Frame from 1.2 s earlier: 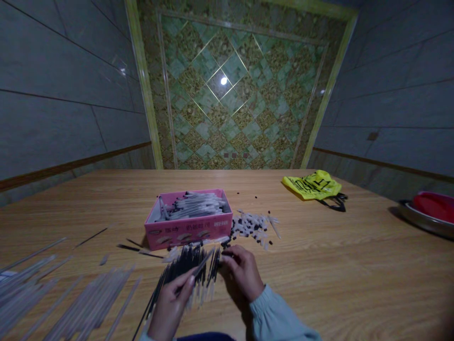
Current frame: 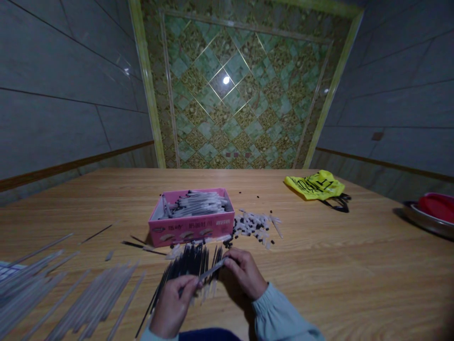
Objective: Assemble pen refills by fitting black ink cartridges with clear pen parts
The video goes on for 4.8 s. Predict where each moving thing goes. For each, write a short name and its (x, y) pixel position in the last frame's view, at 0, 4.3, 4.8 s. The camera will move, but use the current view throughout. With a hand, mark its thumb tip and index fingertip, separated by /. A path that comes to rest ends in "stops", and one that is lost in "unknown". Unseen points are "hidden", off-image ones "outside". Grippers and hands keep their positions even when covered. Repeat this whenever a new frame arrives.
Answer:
clear pen barrel: (210, 272) (140, 334) (143, 340)
dark blue cloth: (209, 335) outside (191, 334)
left hand: (199, 277)/(203, 288) outside/(133, 330) outside/(135, 333)

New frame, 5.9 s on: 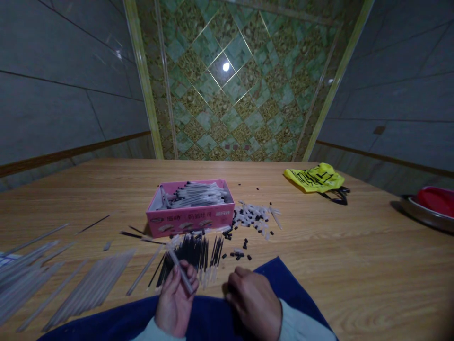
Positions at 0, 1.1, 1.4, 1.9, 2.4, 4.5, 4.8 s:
clear pen barrel: (180, 270) (155, 282) (153, 277) (131, 263) (165, 252) hidden (105, 285)
dark blue cloth: (216, 313) (195, 328) (195, 328) (231, 318) (235, 322) outside outside
left hand: (183, 268)/(185, 266) (160, 272)/(163, 277) (155, 270)/(161, 272) (136, 263)/(144, 262) (168, 250)/(175, 253) unknown
right hand: (233, 300)/(232, 300) (197, 285)/(192, 275) (187, 309)/(185, 302) outside/(167, 322) outside/(184, 339) (213, 335)/(207, 335) (213, 329)/(206, 330)

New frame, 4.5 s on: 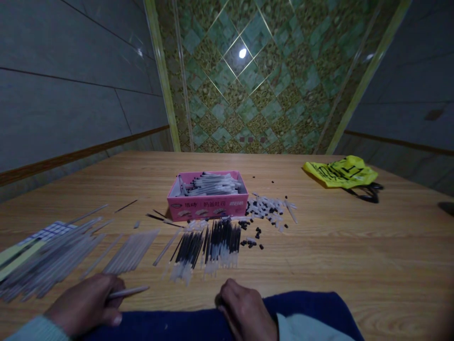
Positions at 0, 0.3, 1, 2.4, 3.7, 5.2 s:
clear pen barrel: hidden (137, 250) (191, 238) (195, 238) (190, 238) (202, 243)
dark blue cloth: (202, 324) (203, 325) (225, 309) stops
right hand: (225, 307)/(219, 306) (225, 303)/(219, 302) (235, 255)/(224, 255) (252, 237)/(255, 233) (246, 245)/(244, 245) (229, 247)/(226, 246)

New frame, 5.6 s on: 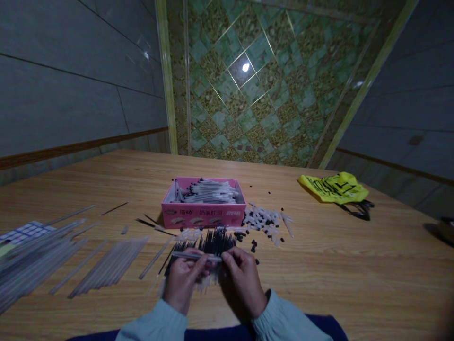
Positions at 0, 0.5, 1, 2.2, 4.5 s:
clear pen barrel: (197, 257) (195, 256) (196, 257) (195, 257) (215, 255)
right hand: (224, 254)/(224, 266) (222, 261)/(220, 258) (221, 260)/(223, 266) (220, 261)/(220, 269) (234, 248)/(235, 242)

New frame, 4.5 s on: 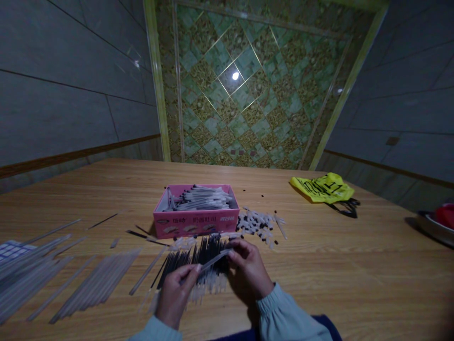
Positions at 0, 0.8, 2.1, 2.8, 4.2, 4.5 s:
clear pen barrel: (209, 263) (204, 271) (216, 194) hidden hidden hidden
left hand: (201, 266)/(203, 269) (204, 271)/(204, 277) (188, 262)/(191, 255) (159, 261)/(160, 252) (190, 265)/(190, 259) (190, 266)/(191, 259)
right hand: (228, 254)/(229, 248) (226, 257)/(220, 261) (228, 190)/(229, 194) (214, 261)/(214, 251) (243, 267)/(238, 263) (229, 264)/(227, 259)

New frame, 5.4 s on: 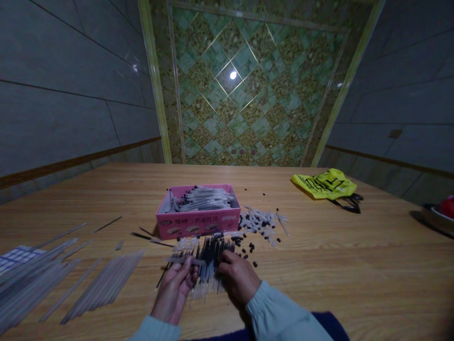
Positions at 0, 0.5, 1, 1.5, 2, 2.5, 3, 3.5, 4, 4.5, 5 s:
clear pen barrel: (186, 261) (185, 261) (186, 261) (187, 262) (173, 263) (184, 262) (188, 267) (188, 267) (190, 268) (191, 269) (193, 271)
black ink cartridge: (220, 263) (217, 264) (242, 254) (240, 257) (242, 245) hidden hidden hidden hidden hidden hidden
left hand: (193, 263)/(192, 259) (193, 263)/(192, 260) (190, 264)/(190, 260) (194, 264)/(192, 261) (178, 262)/(177, 258) (191, 262)/(187, 262) (203, 265)/(197, 266) (202, 265)/(196, 265) (203, 265)/(198, 268) (205, 265)/(200, 271) (207, 268)/(202, 272)
right hand: (225, 278)/(218, 277) (223, 272)/(215, 268) (242, 257)/(241, 254) (238, 262)/(236, 259) (243, 249)/(239, 245) (240, 263)/(240, 260) (228, 258)/(225, 259) (228, 262)/(224, 260) (218, 273)/(223, 268) (218, 274)/(223, 269) (221, 264)/(221, 281)

